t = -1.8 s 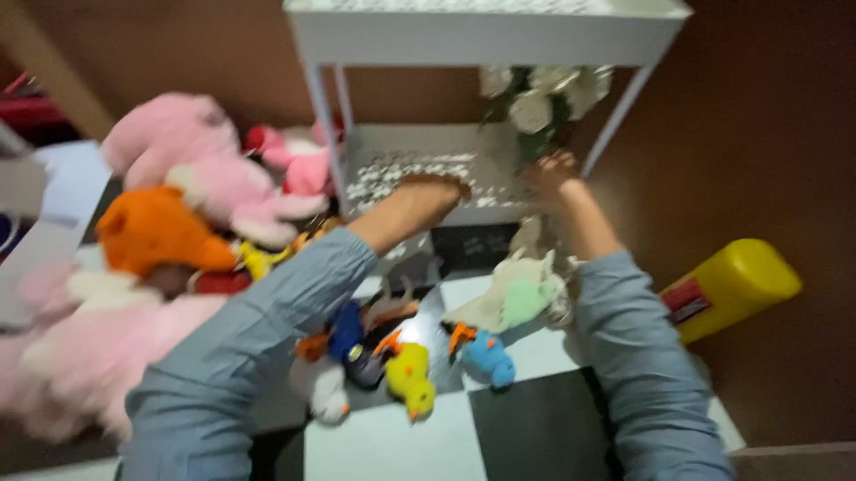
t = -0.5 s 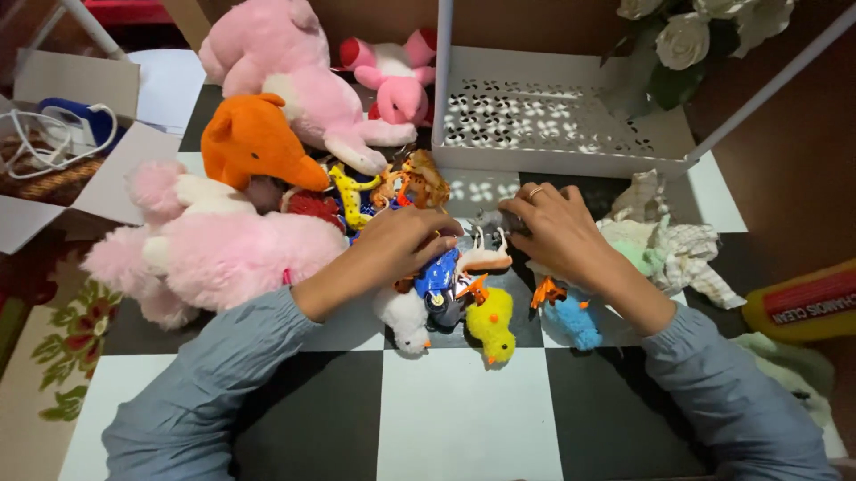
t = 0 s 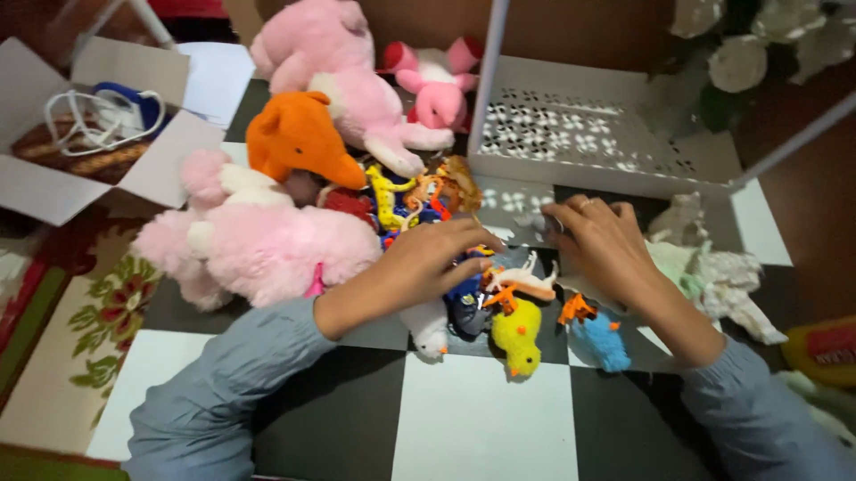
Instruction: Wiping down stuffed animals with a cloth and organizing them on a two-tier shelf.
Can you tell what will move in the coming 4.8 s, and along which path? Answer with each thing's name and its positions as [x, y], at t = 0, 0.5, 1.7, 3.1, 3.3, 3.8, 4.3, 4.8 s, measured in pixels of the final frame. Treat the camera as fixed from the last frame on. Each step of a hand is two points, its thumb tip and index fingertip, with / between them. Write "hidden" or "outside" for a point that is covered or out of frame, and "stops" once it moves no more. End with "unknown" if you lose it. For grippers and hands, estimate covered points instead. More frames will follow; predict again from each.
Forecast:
pink and white plush poodle: [254, 240] [254, 240] [218, 202] [415, 159] [429, 176] [437, 200] [427, 202] [430, 201]
white and pale green cloth: [702, 271] [702, 271] [702, 271] [702, 271] [630, 270] [602, 217] [612, 159] [594, 166]
left hand: [482, 269]/[493, 249] [308, 195]/[298, 164] [252, 207]/[214, 160] [405, 139]/[413, 111] [410, 149]/[414, 122] [412, 170]/[410, 127] [422, 202]/[422, 132] [419, 203]/[417, 135]
right hand: [551, 240]/[546, 210] [445, 212]/[418, 180] [333, 182]/[333, 109] [628, 201]/[635, 178] [642, 243]/[660, 222] [625, 222]/[641, 199] [511, 169]/[526, 133] [517, 199]/[518, 176]

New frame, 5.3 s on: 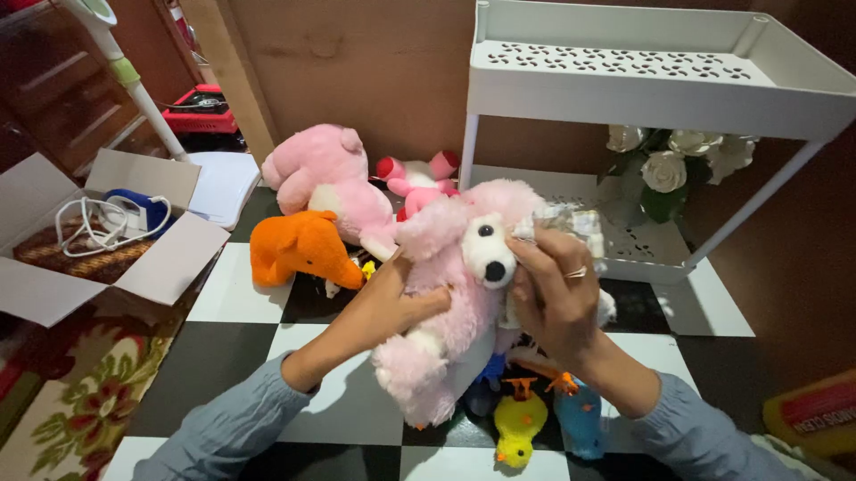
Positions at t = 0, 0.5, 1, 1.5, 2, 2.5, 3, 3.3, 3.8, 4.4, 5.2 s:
white and pale green cloth: [575, 234] [524, 310] [507, 322] [516, 327] [506, 322] [523, 323] [550, 260] [507, 311] [495, 307] [509, 305] [530, 321]
right hand: [520, 264]/[521, 244] [530, 283]/[523, 257] [517, 268]/[513, 245] [523, 282]/[530, 256] [514, 277]/[519, 248] [543, 263]/[540, 254] [475, 247]/[477, 248] [509, 232]/[513, 248] [490, 220]/[491, 216] [505, 252]/[512, 247] [484, 234]/[485, 221]

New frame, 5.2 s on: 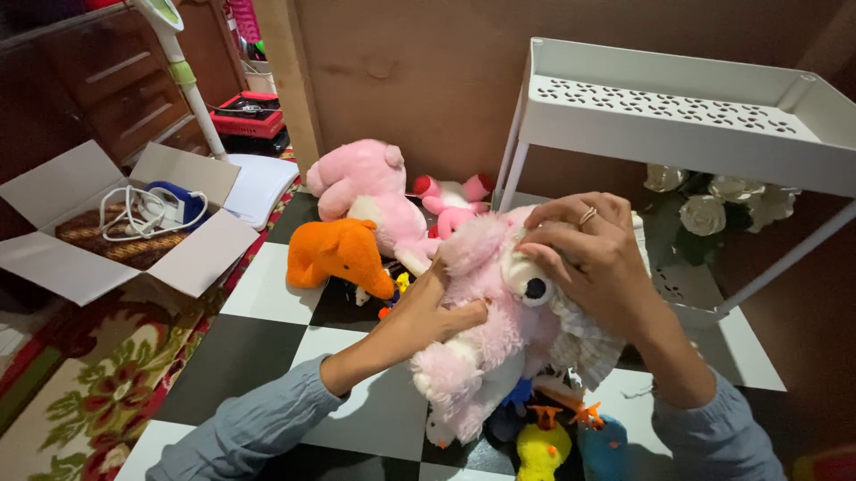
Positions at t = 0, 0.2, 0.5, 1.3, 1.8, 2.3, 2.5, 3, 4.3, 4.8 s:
pink and white plush poodle: [492, 318] [490, 318] [493, 319] [492, 318] [494, 320] [490, 316] [489, 317] [491, 316] [464, 309] [475, 315]
white and pale green cloth: [582, 334] [582, 330] [591, 329] [580, 333] [585, 334] [581, 327] [583, 328] [581, 316] [529, 340] [535, 340]
left hand: [486, 309]/[478, 242] [486, 309]/[475, 241] [487, 310]/[476, 243] [489, 307]/[476, 244] [488, 307]/[479, 249] [483, 306]/[473, 241] [484, 304]/[474, 241] [486, 307]/[478, 246] [446, 273]/[460, 262] [459, 284]/[454, 252]
right hand: [529, 253]/[531, 241] [540, 261]/[536, 246] [560, 266]/[553, 253] [571, 283]/[549, 260] [547, 263]/[539, 241] [552, 268]/[539, 250] [559, 271]/[548, 253] [552, 255]/[549, 238] [519, 300]/[518, 285] [528, 273]/[527, 249]

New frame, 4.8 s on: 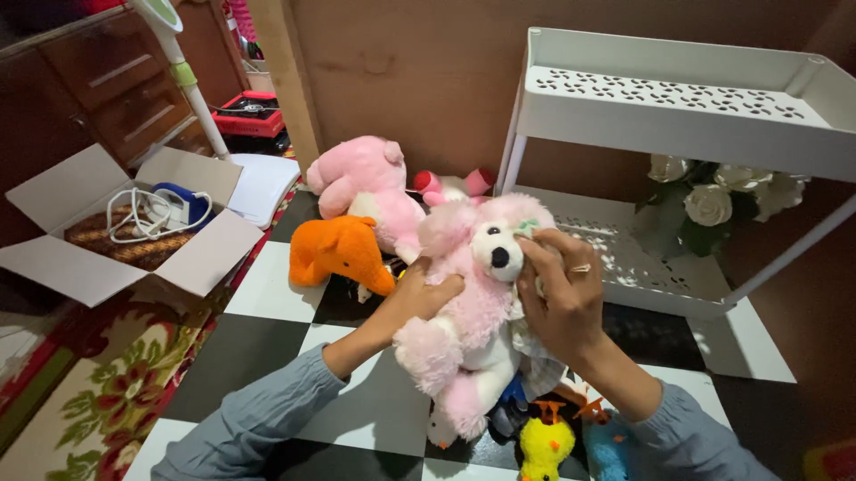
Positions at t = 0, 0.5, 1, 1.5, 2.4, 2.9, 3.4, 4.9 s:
pink and white plush poodle: [475, 310] [478, 311] [468, 312] [469, 314] [450, 307] [452, 314] stops
white and pale green cloth: [532, 334] [538, 305] [528, 311] [538, 287] [509, 315] [499, 317] [507, 327] [525, 289]
left hand: [458, 279]/[453, 247] [464, 288]/[457, 245] [461, 293]/[459, 248] [457, 297]/[448, 246] [424, 283]/[435, 278] [429, 293]/[438, 274] [432, 293]/[436, 275] [438, 293]/[441, 261]
right hand: [525, 266]/[522, 242] [539, 252]/[543, 230] [491, 235]/[502, 239] [563, 210]/[554, 191] [508, 293]/[506, 282] [492, 274]/[483, 251] [502, 286]/[494, 268] [543, 200]/[544, 204]

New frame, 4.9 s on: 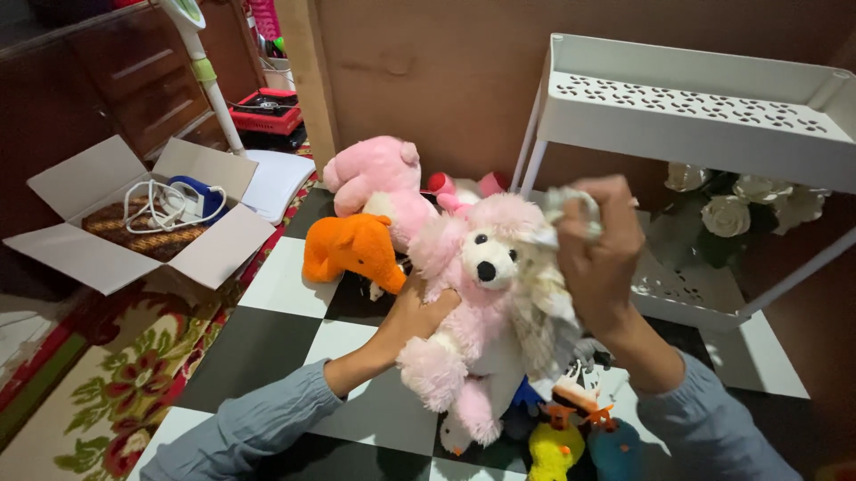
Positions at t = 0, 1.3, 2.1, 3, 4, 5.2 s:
white and pale green cloth: [546, 294] [508, 316] [526, 309] [534, 337] [532, 328] [528, 331]
left hand: [455, 294]/[459, 262] [450, 294]/[456, 273] [440, 288]/[447, 296] [461, 306]/[456, 270] [463, 306]/[454, 252] [448, 294]/[444, 257]
right hand: [569, 206]/[569, 210] [528, 264]/[515, 245] [537, 267]/[536, 249] [534, 264]/[538, 276] [528, 245]/[532, 263] [515, 273]/[508, 244]

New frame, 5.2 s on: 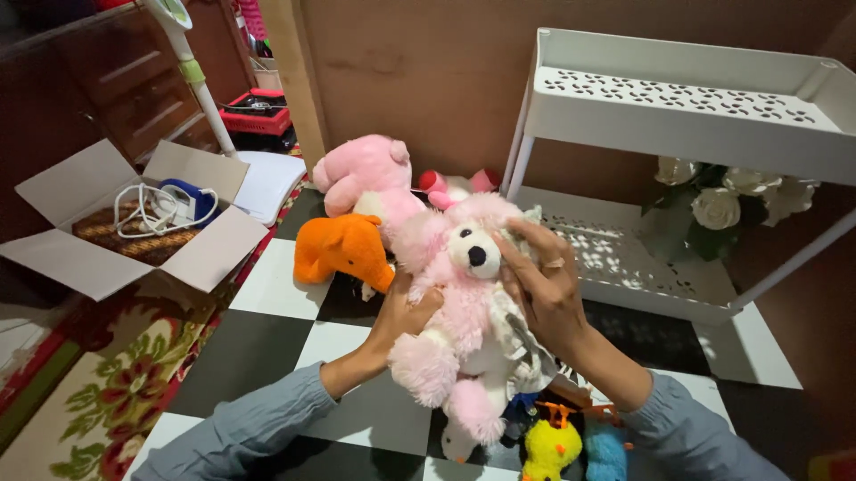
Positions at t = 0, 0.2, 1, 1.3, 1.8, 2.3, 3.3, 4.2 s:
white and pale green cloth: [519, 327] [530, 326] [539, 316] [536, 317] [550, 305] [528, 297] [529, 297] [525, 276]
left hand: [439, 293]/[435, 255] [440, 292]/[435, 254] [457, 309]/[452, 272] [456, 307]/[447, 262] [452, 299]/[447, 260] [452, 298]/[448, 254] [453, 296]/[446, 250] [450, 295]/[450, 261]
right hand: [505, 270]/[497, 240] [513, 277]/[505, 248] [526, 256]/[530, 243] [525, 257]/[531, 245] [527, 243]/[529, 230] [464, 239]/[465, 229] [485, 209]/[488, 196] [547, 176]/[523, 200]

